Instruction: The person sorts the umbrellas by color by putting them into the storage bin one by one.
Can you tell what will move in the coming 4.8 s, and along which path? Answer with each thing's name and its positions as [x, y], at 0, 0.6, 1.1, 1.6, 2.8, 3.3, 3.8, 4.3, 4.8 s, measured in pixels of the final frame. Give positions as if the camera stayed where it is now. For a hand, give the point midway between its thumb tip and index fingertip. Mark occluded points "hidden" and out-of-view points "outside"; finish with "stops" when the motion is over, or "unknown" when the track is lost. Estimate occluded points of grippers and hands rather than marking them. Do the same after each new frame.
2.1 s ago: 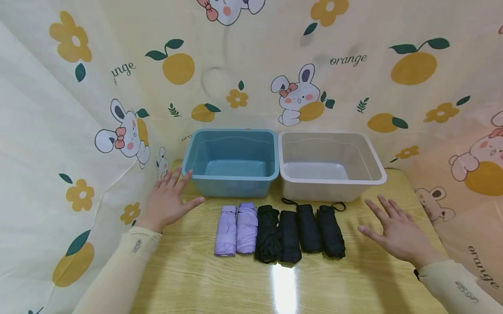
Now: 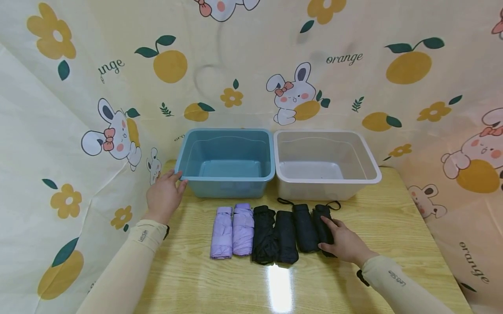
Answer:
black folded umbrella: [325, 229] [326, 230] [333, 232] [352, 214] [315, 157] [303, 158] [294, 158] [291, 165] [290, 169]
right hand: [324, 231] [326, 230] [334, 231] [352, 213] [314, 155] [301, 155] [292, 155] [287, 161] [287, 173]

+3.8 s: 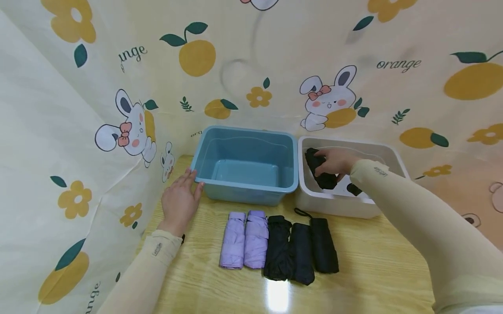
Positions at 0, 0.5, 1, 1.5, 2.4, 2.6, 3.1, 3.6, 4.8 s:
black folded umbrella: [321, 168] [315, 175] [312, 179] stops
black folded umbrella: [324, 245] [324, 245] [324, 245] [324, 245] [324, 245] [324, 245] [323, 244] [323, 243] [363, 193]
right hand: [318, 165] [311, 170] [309, 182] [311, 178] [346, 237] [344, 245] [331, 253] [323, 253] [362, 203]

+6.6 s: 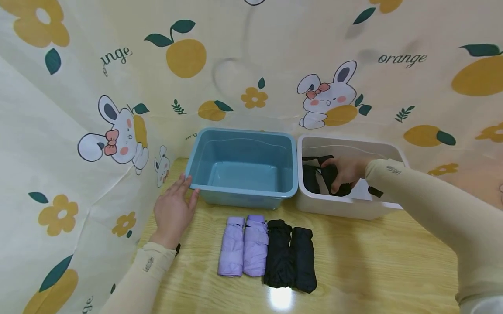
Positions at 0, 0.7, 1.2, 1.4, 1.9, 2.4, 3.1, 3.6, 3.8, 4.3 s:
right hand: [330, 179] [321, 184] [324, 185] [326, 179] [346, 178] [354, 238] [348, 269] [310, 276] [303, 274] [308, 273]

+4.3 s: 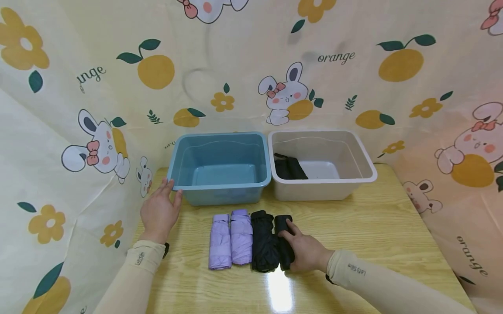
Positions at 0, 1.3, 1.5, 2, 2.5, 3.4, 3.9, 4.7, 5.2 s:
black folded umbrella: [286, 242] [288, 242] [288, 242] [289, 242] [295, 239] [310, 211] [316, 170] [313, 150] [314, 155]
right hand: [287, 251] [288, 253] [288, 253] [288, 254] [295, 251] [313, 224] [321, 184] [314, 157] [313, 161]

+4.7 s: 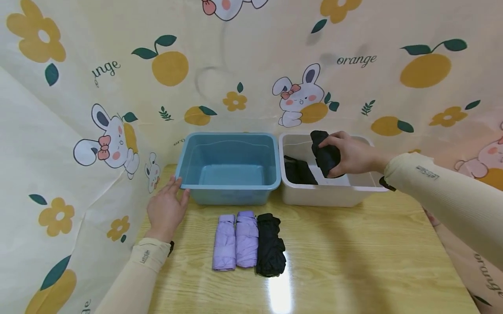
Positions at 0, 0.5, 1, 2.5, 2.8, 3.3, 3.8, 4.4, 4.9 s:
black folded umbrella: [326, 154] [327, 159] [322, 166] [315, 172] [321, 173] stops
right hand: [327, 162] [325, 166] [321, 171] [319, 177] [318, 177] [322, 164] [327, 191] [320, 226] [306, 238]

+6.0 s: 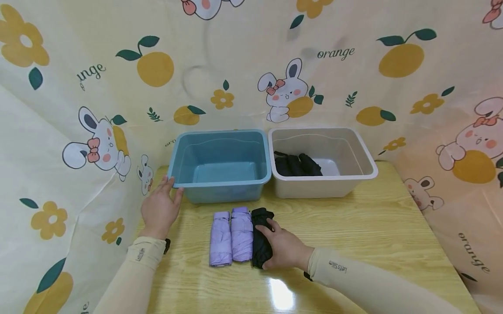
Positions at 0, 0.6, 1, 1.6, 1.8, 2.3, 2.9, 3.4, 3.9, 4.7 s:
crumpled black folded umbrella: [263, 238] [263, 237] [271, 233] [315, 189] [330, 165] [340, 146] [336, 153] [331, 161] [325, 166] [326, 168]
right hand: [264, 245] [261, 251] [272, 249] [317, 209] [331, 184] [340, 156] [332, 159] [328, 167] [324, 171] [327, 172]

